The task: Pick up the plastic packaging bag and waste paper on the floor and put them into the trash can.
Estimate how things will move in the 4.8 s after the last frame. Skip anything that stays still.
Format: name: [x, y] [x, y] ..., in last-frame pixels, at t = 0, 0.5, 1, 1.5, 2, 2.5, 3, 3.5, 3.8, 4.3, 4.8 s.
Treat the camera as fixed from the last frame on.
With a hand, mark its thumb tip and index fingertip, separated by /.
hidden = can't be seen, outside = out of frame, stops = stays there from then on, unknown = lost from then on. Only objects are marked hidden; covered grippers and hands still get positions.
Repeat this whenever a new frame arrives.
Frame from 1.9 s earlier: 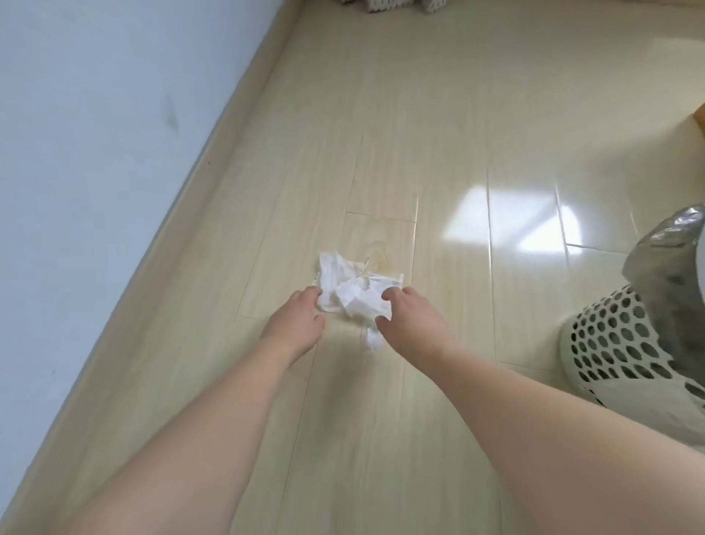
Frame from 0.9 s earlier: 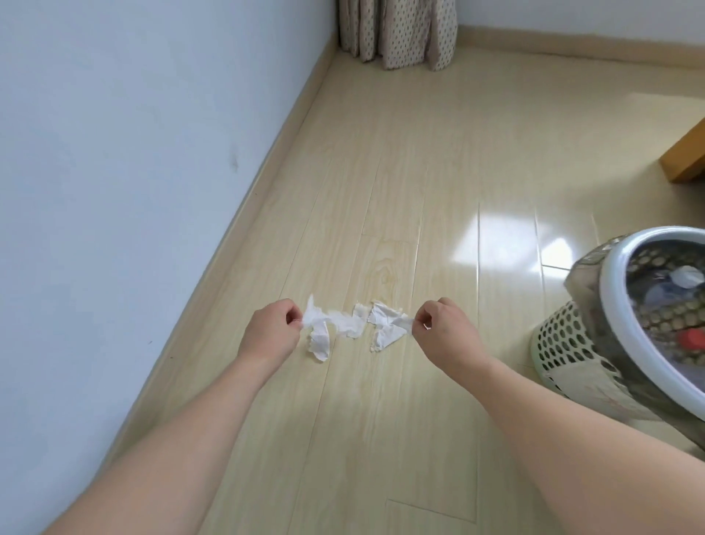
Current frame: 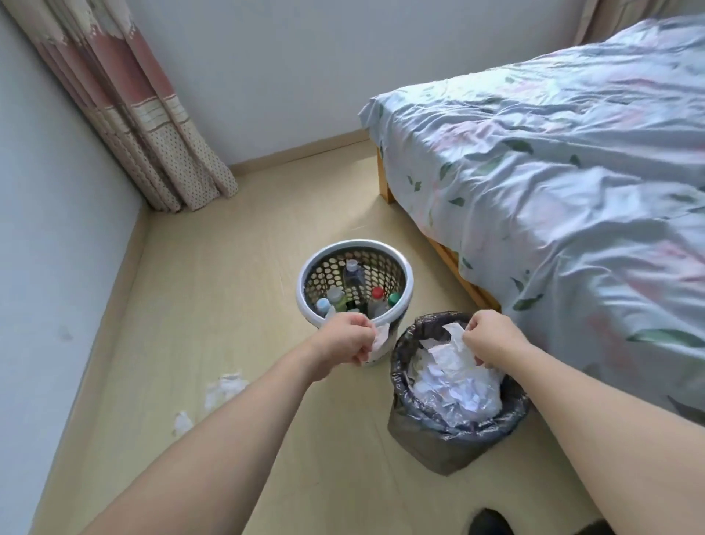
torn white tissue piece: [379, 336] [471, 399] hidden hidden hidden hidden hidden hidden hidden hidden hidden
torn white tissue piece: [455, 344] [479, 357] hidden hidden hidden hidden hidden hidden hidden hidden hidden
oval white paper scrap: [182, 422] [182, 422] [182, 422] [182, 422] [197, 440] [218, 397] [421, 343] hidden hidden hidden hidden
small white paper scrap: [230, 394] [230, 394] [230, 394] [230, 394] [231, 404] [266, 377] [456, 351] hidden hidden hidden hidden
left hand: [371, 342]/[375, 343] [448, 400]/[453, 399] [305, 353]/[313, 354] [153, 434]/[159, 425] [198, 467]/[191, 455] [220, 394]/[211, 401] [417, 344]/[415, 349] [393, 327]/[395, 331] [275, 333]/[284, 334] [177, 398]/[182, 387] [208, 401]/[209, 408]
right hand: [477, 332]/[469, 339] [496, 353]/[492, 357] [379, 338]/[379, 344] [219, 393]/[220, 389] [240, 406]/[239, 406] [273, 372]/[271, 376] [468, 351]/[464, 345] [446, 345]/[440, 343] [329, 335]/[325, 332] [236, 364]/[234, 355] [240, 378]/[238, 380]

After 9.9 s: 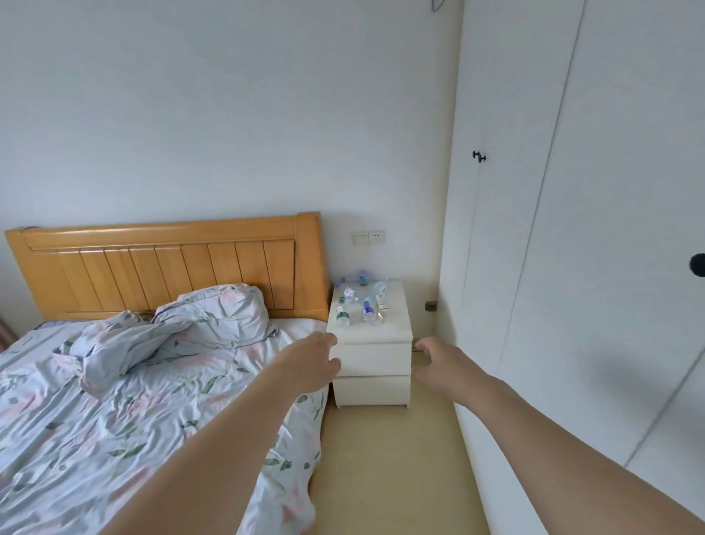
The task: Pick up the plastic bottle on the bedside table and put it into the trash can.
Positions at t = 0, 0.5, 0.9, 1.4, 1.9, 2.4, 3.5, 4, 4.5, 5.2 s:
green-capped plastic bottle: [343, 313] [343, 313] [343, 313] [343, 313] [340, 303] [289, 287] outside hidden hidden hidden
white-capped clear plastic bottle: [382, 308] [382, 308] [382, 308] [382, 308] [383, 294] [325, 271] outside hidden hidden hidden
left hand: [339, 355]/[336, 335] [308, 278]/[303, 281] [333, 268]/[328, 270] [348, 297]/[337, 300] [347, 295]/[338, 302] [296, 282]/[279, 284] outside unknown
right hand: [416, 366]/[417, 341] [376, 283]/[381, 276] [378, 270]/[387, 269] [371, 300]/[386, 294] [371, 291]/[385, 287] [316, 272]/[324, 263] outside unknown

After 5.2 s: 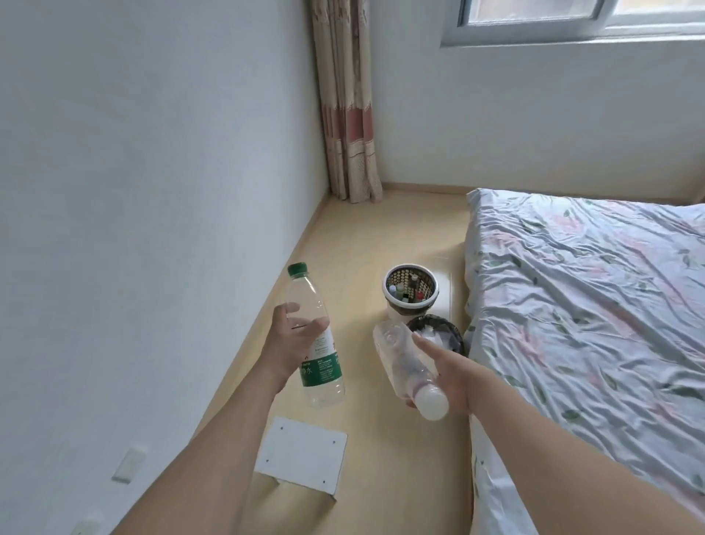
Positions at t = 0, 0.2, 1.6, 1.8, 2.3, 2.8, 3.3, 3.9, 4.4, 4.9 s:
green-capped plastic bottle: [315, 336] [339, 280] [405, 273] [404, 281] [401, 278] [401, 278] hidden hidden hidden hidden
white-capped clear plastic bottle: [407, 365] [421, 304] [419, 270] [415, 279] [411, 266] [410, 250] hidden hidden hidden hidden
left hand: [331, 316]/[303, 303] [351, 276]/[330, 246] [408, 274]/[405, 270] [404, 280]/[403, 277] [399, 267]/[403, 266] [410, 240]/[411, 241] [475, 188]/[482, 189] outside unknown
right hand: [408, 336]/[405, 361] [423, 291]/[428, 306] [424, 266]/[421, 274] [422, 275]/[416, 284] [425, 270]/[422, 282] [431, 246]/[431, 252] [492, 195]/[508, 198] outside unknown

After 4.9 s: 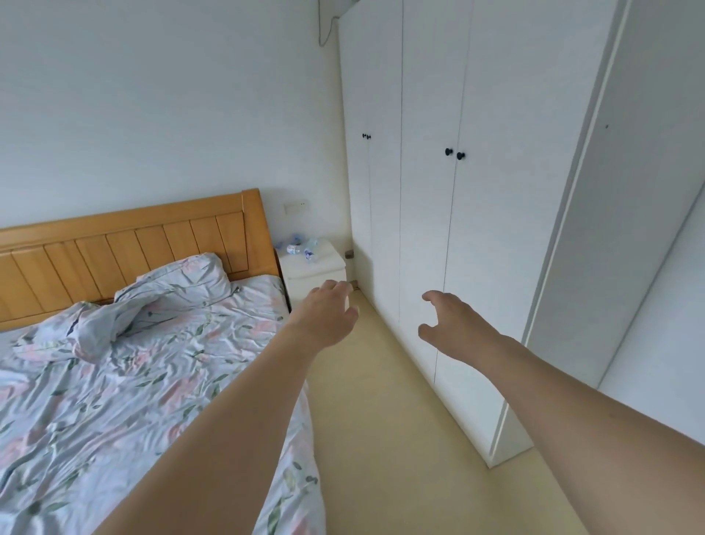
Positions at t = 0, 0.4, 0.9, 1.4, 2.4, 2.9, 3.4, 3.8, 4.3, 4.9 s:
plastic bottle with light blue cap and pale label: hidden [293, 250] [293, 250] [293, 250] [293, 250] [293, 250] [294, 251] [288, 232] [264, 230] [281, 306]
small plastic bottle with dark blue label: [310, 256] [310, 256] [310, 256] [310, 256] [310, 256] [310, 256] [311, 255] [315, 233] [284, 222] [270, 286]
left hand: [353, 304]/[349, 285] [372, 274]/[363, 262] [382, 237]/[375, 228] [325, 221]/[319, 221] [298, 201]/[297, 203] [287, 228]/[287, 232] [295, 242]/[290, 250] [292, 226]/[284, 228] [271, 223]/[257, 226] [277, 287]/[270, 304]
right hand: [422, 323]/[424, 292] [433, 277]/[427, 253] [442, 240]/[434, 228] [365, 220]/[362, 212] [331, 207]/[334, 208] [309, 233]/[312, 233] [307, 253]/[310, 253] [309, 231]/[312, 232] [278, 221]/[275, 219] [268, 283]/[253, 283]

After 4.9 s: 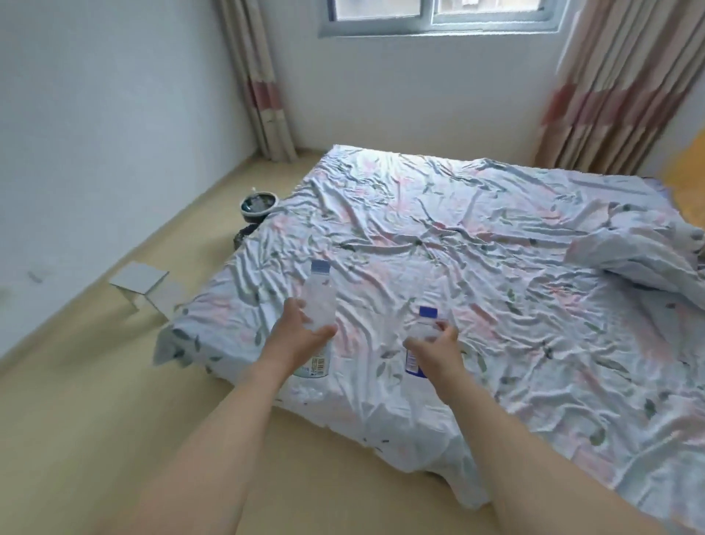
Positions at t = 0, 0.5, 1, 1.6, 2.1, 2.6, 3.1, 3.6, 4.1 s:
plastic bottle with light blue cap and pale label: [316, 328] [141, 291] [17, 248] outside outside [88, 144] [165, 121] [232, 174] [238, 180]
small plastic bottle with dark blue label: [421, 355] [231, 277] [123, 232] [54, 207] [69, 180] [126, 139] [197, 127] [245, 169] [246, 175]
left hand: [337, 323]/[307, 301] [157, 269]/[134, 271] [26, 226]/[7, 231] outside [6, 166]/[2, 173] [94, 133]/[92, 138] [166, 117]/[165, 117] [234, 172]/[231, 172] [234, 176]/[234, 178]
right hand: [409, 342]/[433, 326] [214, 264]/[239, 250] [101, 221]/[118, 210] [34, 194]/[59, 188] [58, 167]/[77, 165] [121, 131]/[132, 128] [194, 123]/[205, 121] [245, 169]/[249, 165] [247, 174]/[258, 172]

